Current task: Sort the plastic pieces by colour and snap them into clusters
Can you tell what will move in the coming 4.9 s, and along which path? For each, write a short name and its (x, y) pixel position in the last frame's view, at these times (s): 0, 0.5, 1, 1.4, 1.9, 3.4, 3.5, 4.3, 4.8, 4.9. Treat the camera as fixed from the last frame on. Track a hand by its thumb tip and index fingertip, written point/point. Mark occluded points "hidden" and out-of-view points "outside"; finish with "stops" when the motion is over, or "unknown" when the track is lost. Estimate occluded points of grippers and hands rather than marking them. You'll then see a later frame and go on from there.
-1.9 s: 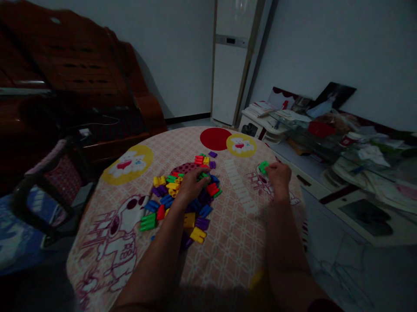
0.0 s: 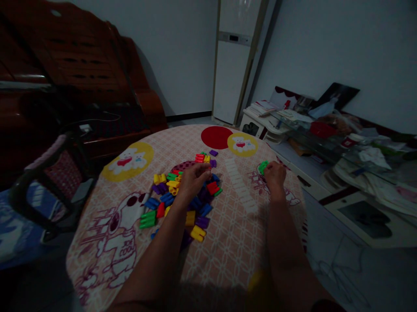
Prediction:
green plastic block: hidden (185, 175) (185, 175) (209, 184) (253, 175) hidden hidden hidden hidden hidden
green plastic block: (171, 177) (171, 177) (171, 177) (171, 177) hidden (178, 174) (196, 175) (253, 182) hidden hidden
left hand: (211, 172)/(211, 167) (176, 166)/(175, 160) (186, 176)/(189, 173) (211, 177)/(208, 173) (200, 170)/(201, 167) (178, 174)/(179, 171) (194, 175)/(196, 170) (212, 176)/(213, 173) (182, 167)/(183, 163) (176, 166)/(177, 162)
right hand: (269, 168)/(266, 168) (262, 166)/(259, 167) (214, 181)/(213, 184) (212, 180)/(208, 176) (257, 174)/(256, 174) (238, 176)/(236, 177) (222, 181)/(218, 176) (257, 178)/(254, 179) (263, 169)/(261, 170) (260, 168)/(258, 168)

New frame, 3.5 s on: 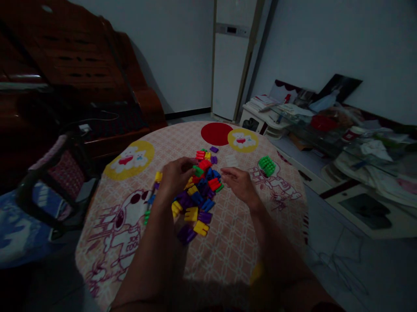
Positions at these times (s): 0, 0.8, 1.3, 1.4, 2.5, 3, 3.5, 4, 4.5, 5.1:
green plastic block: (197, 171) (253, 177) hidden hidden hidden hidden hidden hidden hidden hidden
green plastic block: (220, 188) (220, 188) (220, 188) (220, 188) (262, 172) hidden hidden hidden hidden hidden
green plastic block: (147, 218) (147, 218) (147, 218) (147, 218) (147, 218) (147, 218) (147, 218) (157, 219) (267, 174) (280, 173)
left hand: (195, 171)/(197, 167) (213, 172)/(214, 169) (183, 163)/(183, 160) (177, 163)/(177, 159) (171, 162)/(171, 158) (157, 162)/(156, 158) (151, 170)/(151, 168) (155, 165)/(155, 160) (166, 164)/(166, 160) (164, 165)/(163, 160)
right hand: (223, 177)/(219, 172) (258, 173)/(255, 174) (264, 164)/(262, 165) (260, 163)/(258, 163) (262, 171)/(262, 171) (265, 170)/(267, 168) (167, 213)/(168, 216) (160, 218)/(161, 214) (266, 173)/(269, 174) (282, 175)/(283, 171)

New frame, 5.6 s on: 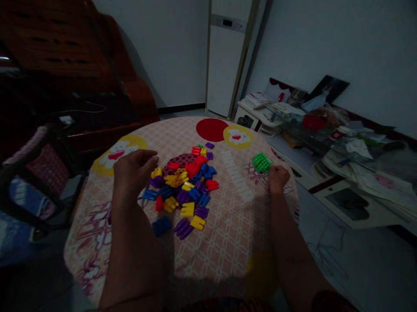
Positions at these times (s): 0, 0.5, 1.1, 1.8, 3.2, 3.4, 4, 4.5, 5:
blue plastic block: hidden (207, 172) (202, 172) (198, 171) (232, 157) stops
blue plastic block: hidden hidden hidden hidden (196, 173) (194, 173) (219, 158) (230, 158) (230, 160)
left hand: (157, 159)/(156, 154) (160, 163)/(161, 158) (170, 175)/(171, 167) (166, 171)/(168, 166) (197, 176)/(197, 174) (188, 169)/(191, 169) (196, 169)/(198, 167) (194, 171)/(196, 169) (191, 171)/(193, 168)
right hand: (272, 166)/(270, 169) (268, 164)/(264, 166) (207, 177)/(199, 167) (203, 172)/(199, 171) (236, 159)/(232, 156) (220, 162)/(217, 162) (221, 161)/(222, 161) (231, 162)/(232, 160) (210, 175)/(213, 175)

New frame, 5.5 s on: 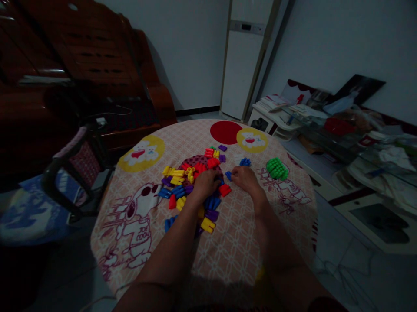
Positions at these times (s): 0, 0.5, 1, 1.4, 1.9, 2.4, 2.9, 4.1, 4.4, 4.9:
blue plastic block: (229, 175) (223, 179) (224, 181) (234, 182) (251, 168) hidden hidden hidden hidden hidden
blue plastic block: hidden hidden (209, 203) (209, 203) (209, 203) (209, 203) (209, 203) (209, 203) (205, 205) (242, 180)
left hand: (217, 181)/(220, 178) (216, 178)/(218, 175) (212, 172)/(214, 171) (212, 172)/(213, 170) (212, 172)/(213, 169) (213, 172)/(214, 170) (214, 175)/(216, 172) (209, 182)/(209, 175) (202, 175)/(201, 168) (205, 173)/(205, 169)
right hand: (230, 175)/(231, 176) (227, 182)/(229, 181) (224, 182)/(222, 177) (236, 180)/(231, 177) (255, 168)/(251, 165) (245, 165)/(242, 163) (225, 174)/(225, 173) (234, 167)/(233, 169) (203, 214)/(204, 205) (238, 175)/(241, 175)

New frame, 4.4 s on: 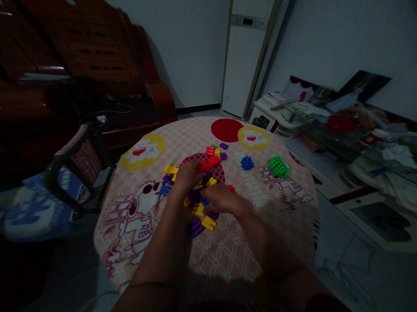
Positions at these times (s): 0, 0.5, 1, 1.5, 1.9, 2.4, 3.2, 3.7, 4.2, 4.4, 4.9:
blue plastic block: (206, 203) (243, 178) (250, 172) (250, 175) (252, 174) (251, 169) stops
blue plastic block: (165, 191) (165, 191) (165, 191) (165, 191) (165, 191) (165, 192) (165, 193) (182, 182) (234, 160) (239, 164) hidden
left hand: (203, 174)/(203, 166) (206, 171)/(206, 167) (207, 172)/(207, 167) (206, 172)/(206, 167) (205, 172)/(205, 167) (200, 169)/(200, 164) (170, 187)/(169, 185) (182, 180)/(180, 177) (234, 166)/(232, 163) (239, 169)/(237, 165) (242, 173)/(240, 161)
right hand: (205, 212)/(205, 203) (239, 173)/(242, 174) (251, 167)/(254, 168) (252, 174)/(253, 175) (256, 175)/(251, 171) (255, 172)/(251, 168) (262, 167)/(258, 166) (261, 165)/(258, 163) (261, 168)/(257, 164) (261, 168)/(257, 164) (256, 166)/(252, 164)

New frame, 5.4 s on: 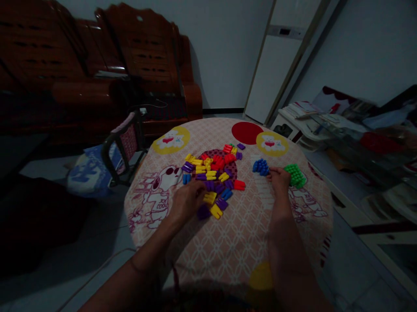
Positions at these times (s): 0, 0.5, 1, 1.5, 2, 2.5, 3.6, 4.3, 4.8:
blue plastic block: (191, 197) (197, 191) (253, 170) (254, 171) (255, 171) (255, 171) (255, 171) (255, 171) hidden
blue plastic block: (186, 179) (186, 179) (186, 179) (186, 179) (186, 179) (188, 172) (250, 163) hidden hidden
blue plastic block: (226, 195) (226, 195) (226, 195) (226, 195) (226, 195) (226, 195) hidden (229, 196) (253, 172)
left hand: (204, 193)/(206, 191) (200, 193)/(200, 188) (252, 174)/(254, 169) (254, 173)/(257, 168) (221, 175)/(221, 172) (191, 175)/(189, 170) (248, 159)/(249, 159) (227, 197)/(231, 192) (249, 177)/(254, 176)

